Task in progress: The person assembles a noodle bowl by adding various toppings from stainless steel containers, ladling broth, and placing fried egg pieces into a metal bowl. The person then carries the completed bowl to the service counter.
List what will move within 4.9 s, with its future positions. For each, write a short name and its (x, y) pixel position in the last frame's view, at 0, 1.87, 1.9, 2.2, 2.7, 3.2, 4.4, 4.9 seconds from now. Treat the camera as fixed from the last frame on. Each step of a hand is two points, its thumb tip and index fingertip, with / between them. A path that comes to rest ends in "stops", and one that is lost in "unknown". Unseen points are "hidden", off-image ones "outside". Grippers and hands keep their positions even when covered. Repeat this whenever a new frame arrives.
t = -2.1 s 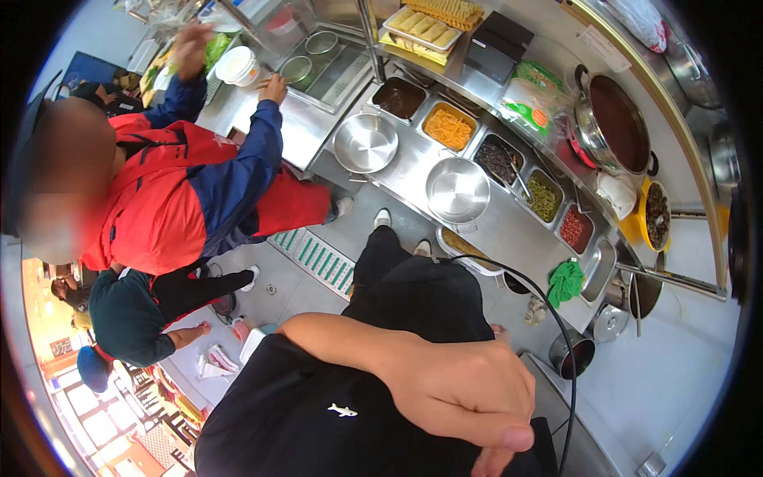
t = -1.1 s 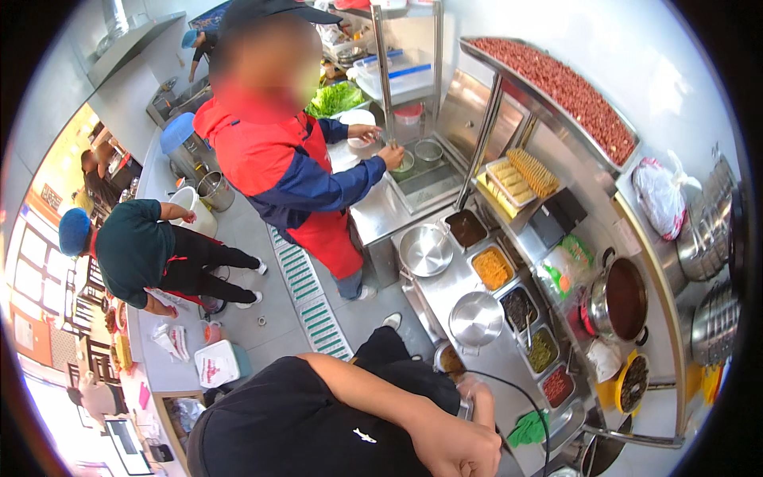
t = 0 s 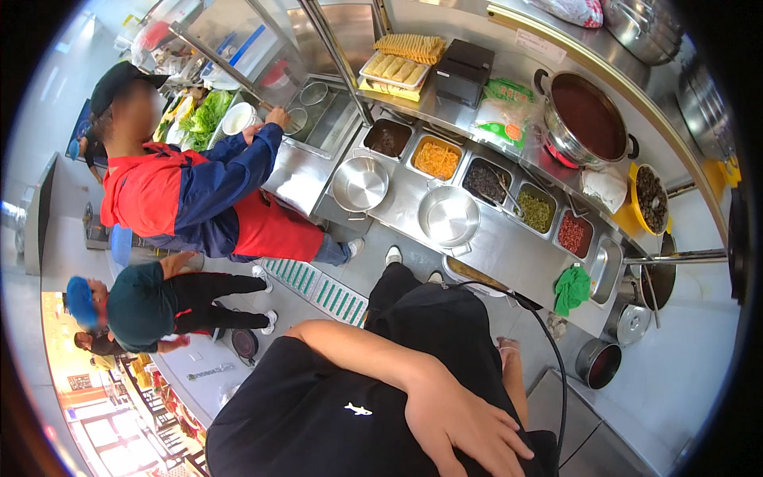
left hand: outside (381, 363)/(387, 338) (380, 364)/(386, 339) (373, 355)/(379, 339) (363, 354)/(370, 339) (351, 384)/(355, 370) (378, 385)/(379, 370) (399, 393)/(403, 378)
right hand: (498, 338)/(495, 336) (503, 308)/(501, 309) (502, 308)/(500, 310) (492, 331)/(493, 328) (484, 318)/(482, 320) (475, 331)/(473, 333) (486, 317)/(486, 318) (503, 344)/(504, 348)

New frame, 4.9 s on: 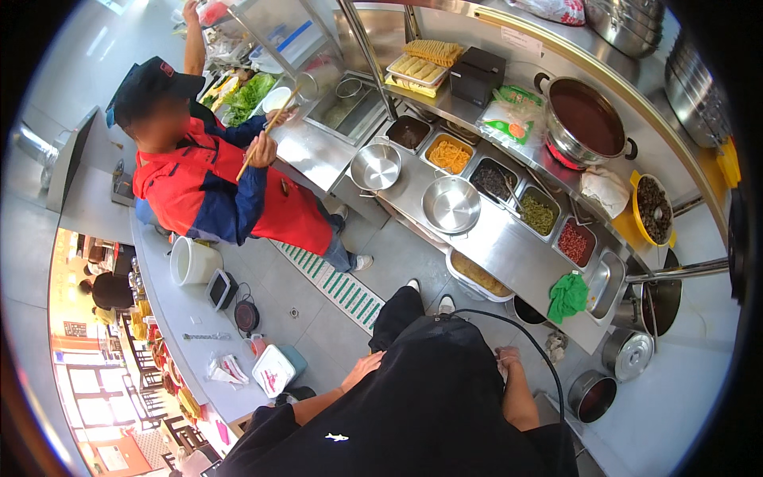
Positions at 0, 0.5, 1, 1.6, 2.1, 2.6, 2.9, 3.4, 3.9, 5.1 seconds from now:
two-handled steel bowl: (374, 167) (374, 167) (374, 167) (374, 167) (374, 167) (374, 167) (374, 167) (374, 167) (374, 167) (368, 149)
left hand: (379, 374)/(386, 359) (384, 368)/(393, 351) (387, 366)/(395, 347) (387, 368)/(394, 351) (388, 368)/(393, 353) (390, 368)/(396, 346) (369, 356)/(365, 339) (373, 304)/(372, 306) (372, 279)/(374, 282) (352, 189)/(358, 193)
right hand: (495, 350)/(495, 355) (502, 336)/(501, 338) (501, 342)/(500, 346) (504, 338)/(501, 341) (503, 340)/(502, 344) (502, 333)/(502, 336) (505, 324)/(504, 327) (498, 306)/(497, 308) (500, 284)/(500, 286) (444, 168)/(453, 167)

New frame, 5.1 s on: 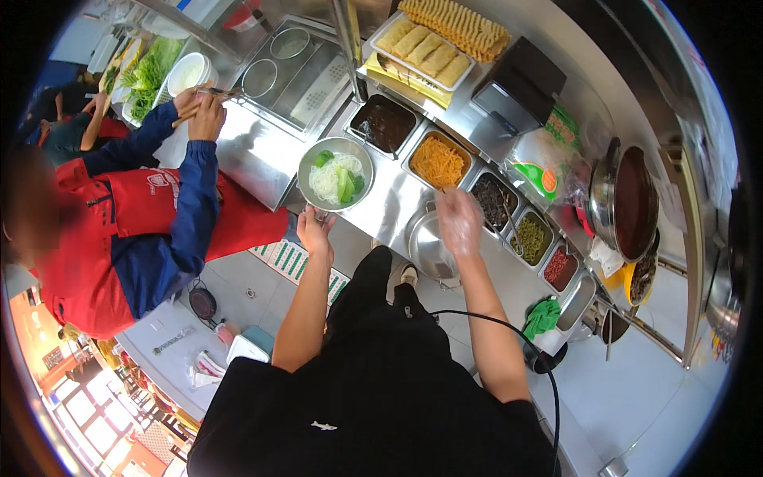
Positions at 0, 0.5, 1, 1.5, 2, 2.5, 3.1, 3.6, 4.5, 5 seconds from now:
two-handled steel bowl: (335, 174) (326, 177) (328, 175) (333, 160) (340, 160) (343, 166) (345, 169) (345, 176) (326, 237) (329, 244)
small steel sauce ladle: (377, 142) (377, 142) (393, 137) (402, 130) (394, 146) (375, 173) (376, 182) (382, 164) (389, 141) (389, 141)
left hand: (308, 206)/(316, 210) (315, 220)/(325, 223) (320, 221)/(328, 224) (341, 205)/(338, 206) (357, 200)/(353, 201) (353, 204)/(348, 203) (355, 208)/(353, 202) (349, 219)/(349, 212) (322, 283)/(322, 274) (313, 288)/(315, 279)
right hand: (441, 201)/(450, 195) (391, 165)/(400, 169) (404, 151)/(403, 153) (423, 150)/(420, 155) (420, 176)/(415, 179) (407, 207)/(407, 200) (407, 202)/(402, 206) (422, 193)/(413, 199) (442, 198)/(453, 186) (455, 260)/(461, 248)

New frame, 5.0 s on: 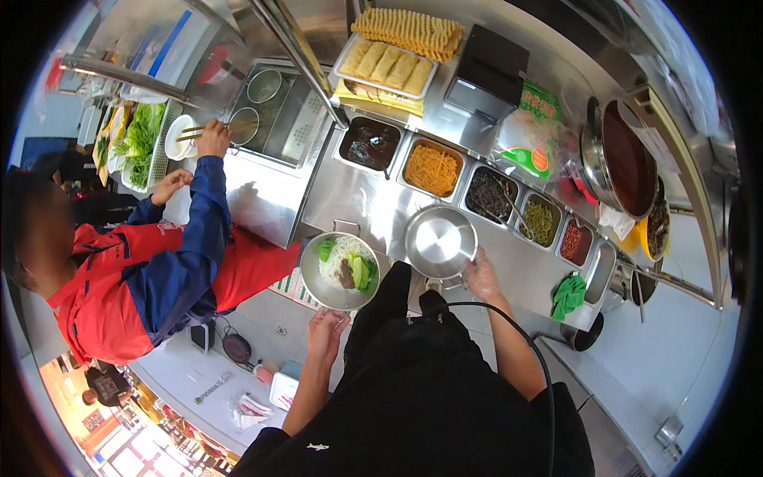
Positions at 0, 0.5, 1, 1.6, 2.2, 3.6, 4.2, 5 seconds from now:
two-handled steel bowl: (340, 271) (333, 283) (353, 287) (412, 269) (412, 250) (412, 235) (413, 226) (427, 267)
two-handled steel bowl: (441, 242) (354, 214) (335, 206) stops
steel tongs: (515, 207) (515, 207) (515, 207) (501, 206) (442, 178) (457, 183) (457, 249) (494, 204)
left hand: (336, 315)/(336, 306) (331, 329)/(329, 322) (346, 332)/(347, 325) (400, 312)/(400, 304) (405, 289)/(407, 283) (406, 274)/(407, 266) (403, 266)/(404, 259) (412, 307)/(413, 300)
right hand: (468, 259)/(472, 245) (384, 230)/(386, 217) (483, 213)/(506, 193) (506, 227)/(523, 219) (444, 183)/(458, 182) (474, 209)/(478, 219) (469, 275)/(483, 254) (495, 217)/(509, 217)

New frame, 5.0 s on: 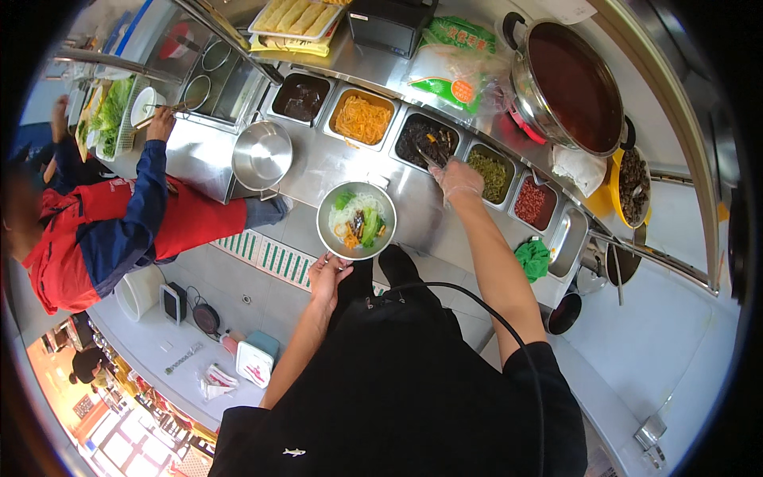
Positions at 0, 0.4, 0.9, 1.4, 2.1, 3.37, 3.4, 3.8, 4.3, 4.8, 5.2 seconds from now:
two-handled steel bowl: (356, 221) (362, 213) (369, 209) (372, 204) (390, 196) (419, 248) (419, 248) (425, 229) (424, 218) (437, 216) (450, 226)
steel tongs: (434, 156) (444, 160) (454, 157) (454, 170) (445, 231) (493, 179) (492, 179) (497, 191) (509, 196) (475, 264) (510, 271)
left hand: (340, 262)/(342, 255) (347, 255)/(349, 248) (355, 251)/(358, 241) (360, 245)/(363, 237) (367, 239)/(373, 236) (412, 289)/(415, 286) (413, 288)/(415, 284) (413, 270)/(415, 262) (405, 257)/(408, 250) (409, 250)/(413, 247) (418, 258)/(423, 255)
right hand: (434, 169)/(452, 170) (452, 179)/(462, 182) (462, 180)/(467, 180) (469, 203)/(474, 198) (458, 269)/(483, 241) (500, 192)/(509, 194) (501, 193)/(509, 196) (503, 204)/(513, 203) (517, 226)/(517, 224) (483, 290)/(504, 274) (510, 300)/(526, 287)

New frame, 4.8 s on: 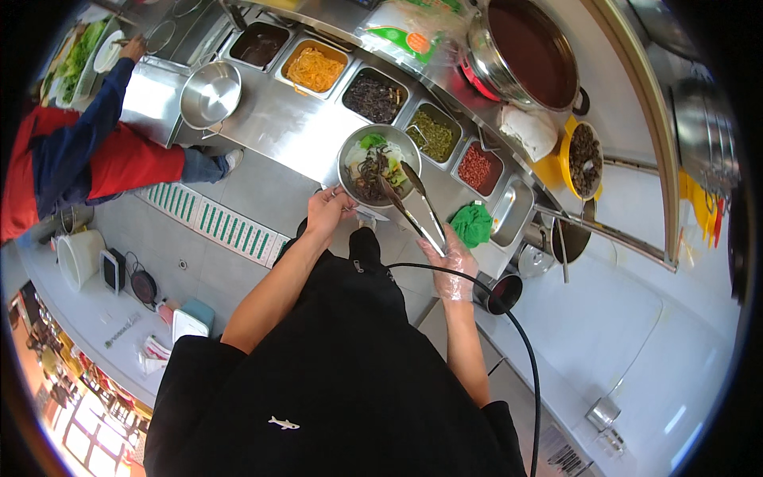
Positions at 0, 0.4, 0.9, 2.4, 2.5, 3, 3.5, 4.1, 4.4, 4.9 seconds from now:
two-handled steel bowl: (379, 166) (392, 176) (393, 201) (367, 197) (373, 196) (391, 209) (410, 212) (414, 213) (424, 212) (465, 200)
steel tongs: (416, 211) (455, 225) (491, 182) (472, 172) stops
long-handled steel spoon: hidden hidden hidden (591, 187) (587, 185) (577, 177) (588, 176) (587, 180) (599, 187) (517, 221)
left hand: (347, 198)/(353, 195) (356, 207)/(361, 204) (371, 234)/(377, 235) (345, 233)/(347, 232) (351, 235)/(352, 234) (372, 242)/(374, 243) (386, 244)/(391, 247) (392, 247)/(395, 246) (399, 246)/(401, 246) (435, 237)/(439, 236)
right hand: (424, 241)/(446, 227) (452, 255)/(469, 245) (487, 196)/(498, 197) (571, 212)/(575, 212) (587, 210)/(588, 214) (572, 191)/(544, 189) (582, 186)/(577, 188) (593, 186)/(586, 184) (604, 206)/(594, 201) (520, 257)/(519, 245)

